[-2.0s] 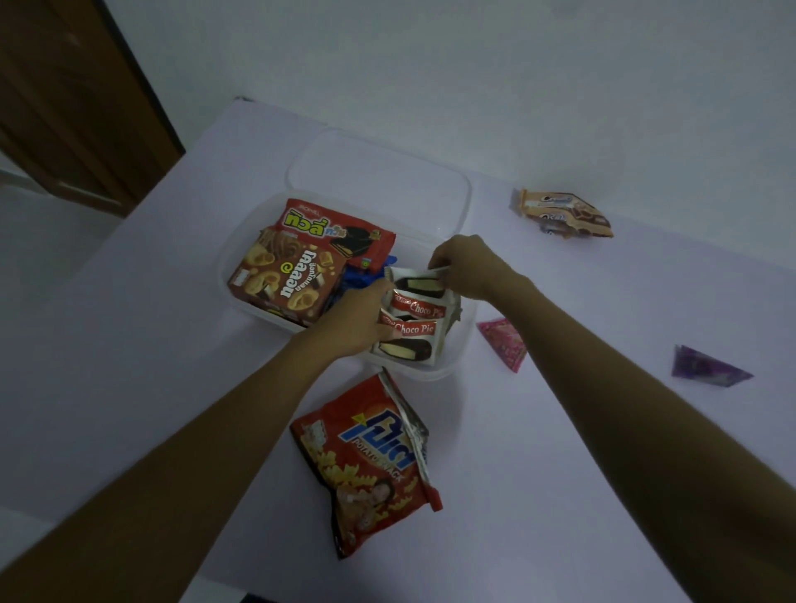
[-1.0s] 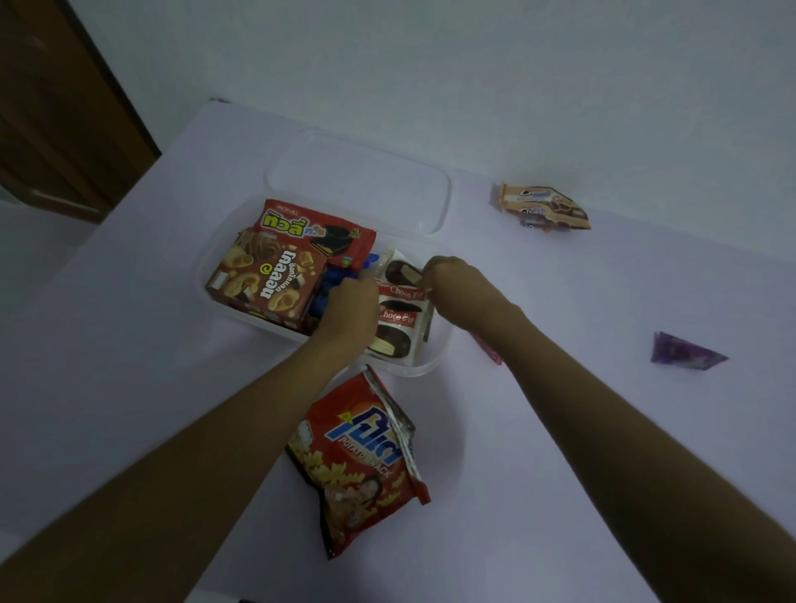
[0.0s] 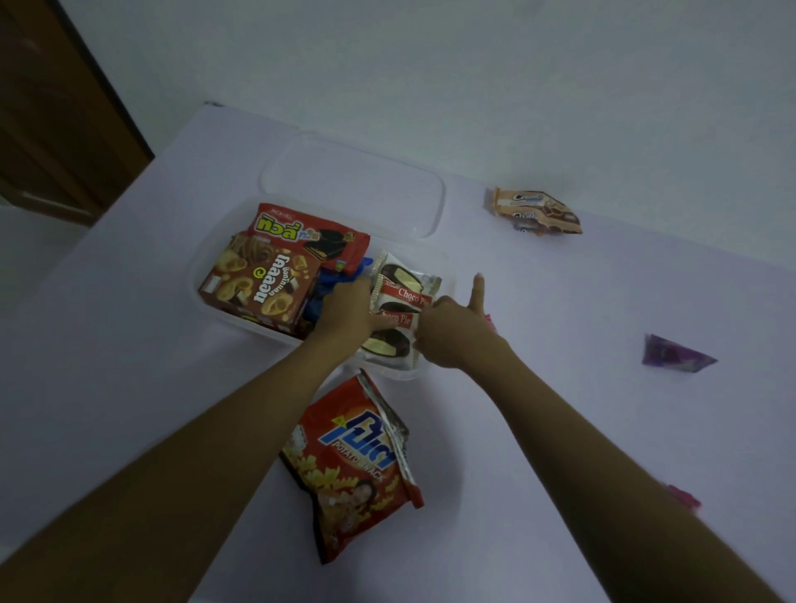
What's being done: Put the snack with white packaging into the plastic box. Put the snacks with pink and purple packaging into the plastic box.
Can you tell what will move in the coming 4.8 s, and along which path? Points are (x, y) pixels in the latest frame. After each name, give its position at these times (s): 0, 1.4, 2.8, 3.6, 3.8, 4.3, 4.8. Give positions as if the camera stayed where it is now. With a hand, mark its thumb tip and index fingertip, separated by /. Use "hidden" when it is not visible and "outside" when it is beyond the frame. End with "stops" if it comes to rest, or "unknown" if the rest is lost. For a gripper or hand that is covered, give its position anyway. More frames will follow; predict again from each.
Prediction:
reddish-pink triangular snack packet: (489, 323) (489, 323) (593, 333) (349, 301) (336, 319) (337, 333) (333, 334)
purple triangular snack packet: (674, 354) (674, 354) (651, 352) (450, 267) (405, 269) (361, 280) (337, 293)
left hand: (399, 320)/(379, 291) (469, 292)/(480, 265) (599, 348)/(601, 310) (340, 301)/(332, 281) (325, 310)/(329, 299) (322, 321)/(344, 314) (313, 325)/(318, 328)
right hand: (420, 336)/(419, 330) (631, 389)/(642, 363) (664, 365)/(668, 368) (464, 274)/(474, 263) (409, 269)/(425, 260) (363, 280)/(376, 270) (341, 288)/(346, 288)

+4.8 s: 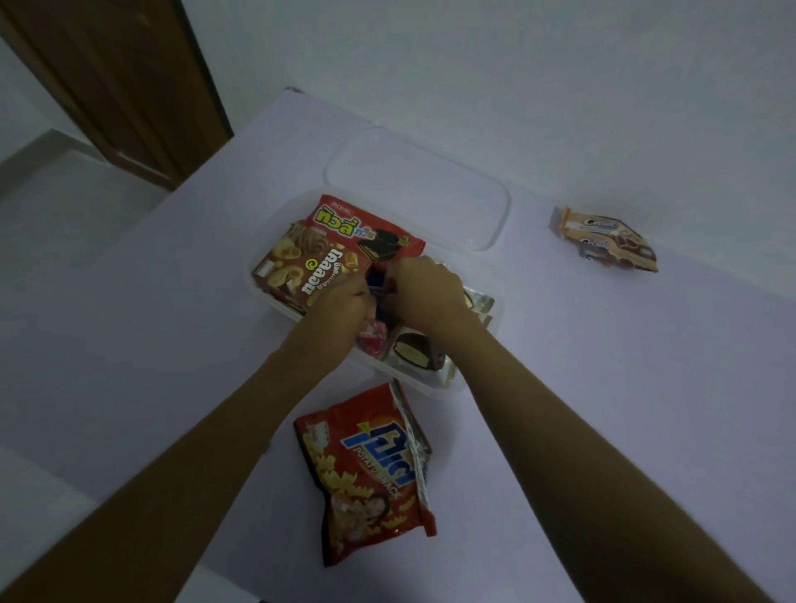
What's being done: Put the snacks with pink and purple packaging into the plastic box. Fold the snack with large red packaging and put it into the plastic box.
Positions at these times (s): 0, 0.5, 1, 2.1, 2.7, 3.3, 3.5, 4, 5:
purple triangular snack packet: (383, 296) (398, 308) stops
bright pink triangular snack packet: hidden (441, 285) (440, 248) (416, 280) stops
large red potato snack bag: (366, 470) (366, 470) (366, 470) (366, 470) (366, 470) (412, 486) (444, 477) (491, 470) (480, 503)
left hand: (355, 325)/(360, 329) (353, 345)/(368, 305) (329, 279)/(309, 243) (330, 281)/(310, 244) (319, 381)/(318, 359) (402, 445)/(388, 430) (430, 496)/(435, 442) (474, 486)/(477, 439) (481, 459)/(491, 446)
right hand: (389, 292)/(394, 293) (456, 249)/(449, 271) (462, 240)/(459, 233) (454, 268)/(441, 254) (463, 406)/(474, 388) (456, 496)/(488, 423) (502, 485)/(535, 421) (505, 508)/(560, 426) (538, 466)/(534, 460)

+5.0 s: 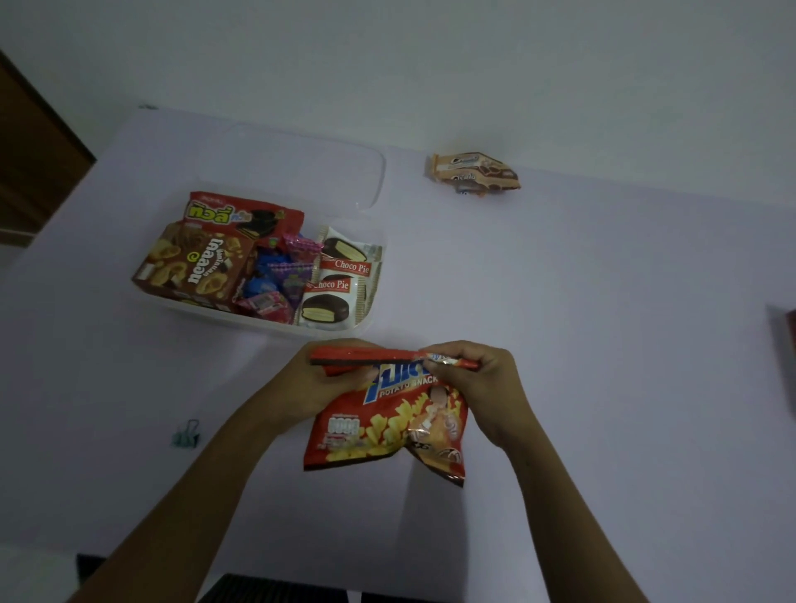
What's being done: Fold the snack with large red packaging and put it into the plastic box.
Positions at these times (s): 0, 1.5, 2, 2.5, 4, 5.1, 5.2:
large red potato snack bag: (391, 409) (361, 448) (337, 441) (335, 451) (345, 442) (348, 427) (349, 428)
left hand: (378, 370)/(386, 357) (334, 386)/(333, 401) (329, 393)/(325, 390) (335, 396)/(332, 385) (345, 433)/(332, 398) (346, 435)/(340, 394) (344, 442)/(341, 391)
right hand: (431, 361)/(425, 357) (391, 389)/(380, 399) (371, 377)/(361, 388) (361, 395)/(357, 386) (373, 389)/(369, 389) stops

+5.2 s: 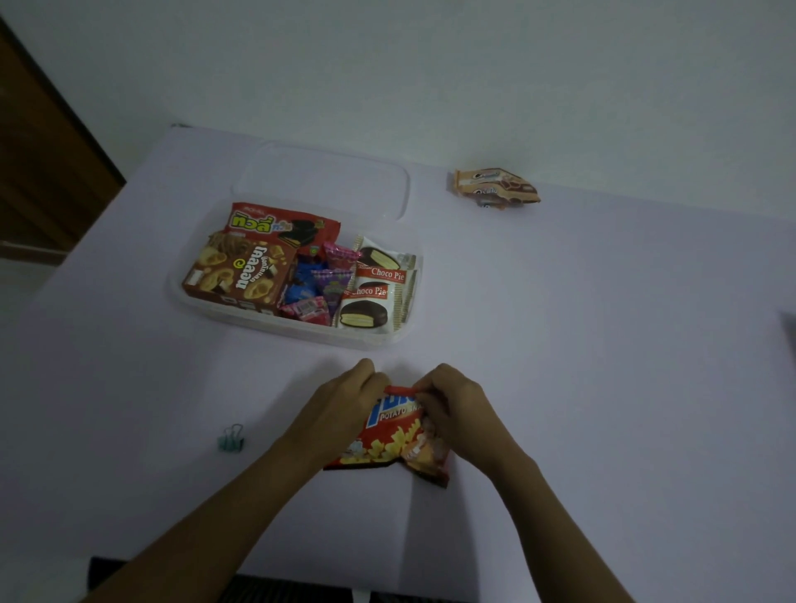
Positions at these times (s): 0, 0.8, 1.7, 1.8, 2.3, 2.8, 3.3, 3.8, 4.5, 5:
large red potato snack bag: (392, 431) (392, 427) (389, 425) (386, 429) (377, 419) (212, 361) (186, 373) (287, 393) (331, 390) (338, 393)
teal binder clip: (231, 441) (231, 441) (231, 441) (231, 441) (231, 441) (231, 441) (252, 401) (288, 330) (342, 349) (351, 351)
left hand: (388, 445)/(385, 395) (390, 446)/(388, 399) (403, 396)/(384, 388) (390, 372)/(381, 386) (376, 456)/(359, 403) (156, 329)/(153, 331) (150, 348)/(138, 338) (271, 359)/(275, 339) (327, 363)/(333, 332) (333, 357)/(337, 338)
right hand: (421, 386)/(416, 391) (416, 388)/(417, 388) (396, 426)/(411, 387) (396, 430)/(411, 388) (376, 424)/(395, 387) (315, 380)/(312, 372) (220, 438)/(234, 430) (287, 341)/(287, 304) (344, 342)/(349, 322) (354, 344)/(359, 325)

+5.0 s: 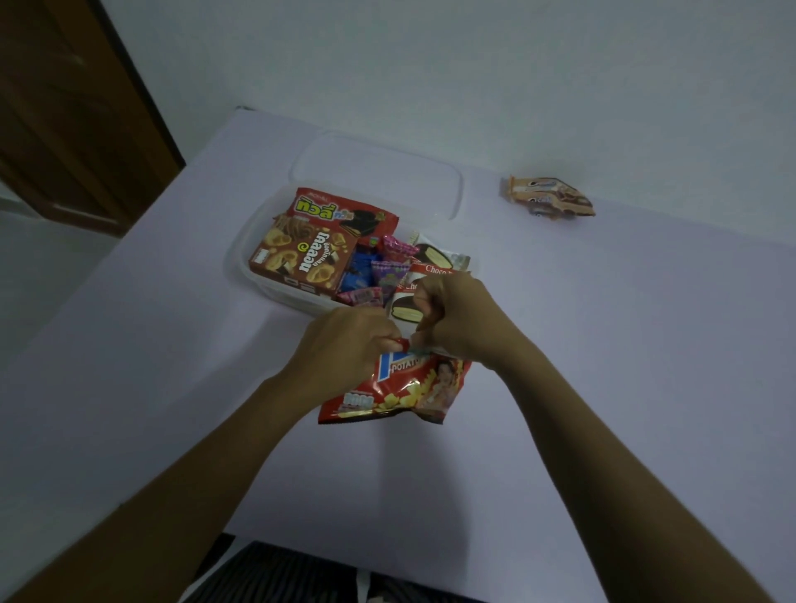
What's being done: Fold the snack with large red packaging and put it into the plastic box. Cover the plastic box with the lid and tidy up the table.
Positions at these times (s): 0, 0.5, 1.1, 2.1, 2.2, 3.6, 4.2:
large red potato snack bag: (396, 383) (393, 373) (390, 374) (458, 271) (452, 271) (421, 275) (423, 280)
teal binder clip: (417, 343) (412, 330) (411, 333) hidden hidden (451, 297) (451, 297)
left hand: (395, 347)/(398, 329) (386, 323)/(383, 322) (385, 325)/(387, 322) (272, 230)/(248, 203) (277, 232)/(255, 208) (287, 246)/(264, 221) (288, 246)/(264, 220)
right hand: (418, 337)/(431, 319) (413, 300)/(410, 309) (391, 348)/(400, 332) (472, 276)/(504, 244) (466, 277)/(493, 244) (430, 306)/(455, 248) (404, 303)/(413, 236)

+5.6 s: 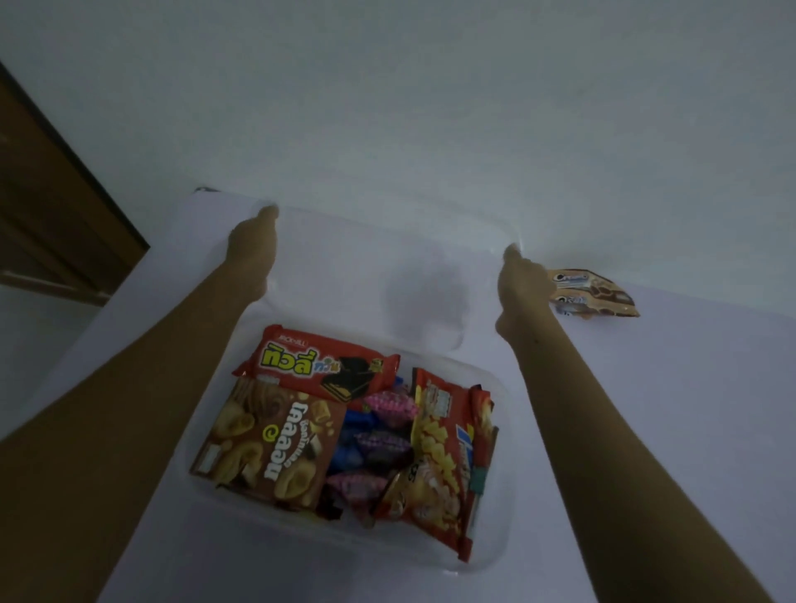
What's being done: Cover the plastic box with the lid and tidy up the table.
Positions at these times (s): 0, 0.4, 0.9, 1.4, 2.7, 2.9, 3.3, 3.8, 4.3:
clear plastic lid: (396, 230) (396, 319) (353, 436) (358, 441) (355, 430) (355, 430) (357, 416) (381, 267) (378, 248)
clear plastic box: (348, 441) (348, 441) (348, 441) (348, 441) (355, 442) (354, 442) (356, 427) (380, 276) (378, 255)
left hand: (273, 205)/(286, 231) (194, 248)/(254, 277) (227, 378)/(224, 329) (224, 399)/(218, 346) (199, 384)/(213, 392) (202, 394)/(203, 392) (209, 357)/(207, 373) (261, 223)/(254, 243) (269, 219)/(265, 230)
right hand: (512, 248)/(508, 267) (630, 365)/(568, 354) (515, 502)/(522, 484) (497, 526)/(528, 486) (525, 473)/(501, 485) (526, 467)/(503, 481) (520, 438)/(512, 467) (512, 276)/(504, 302) (499, 260)/(489, 286)

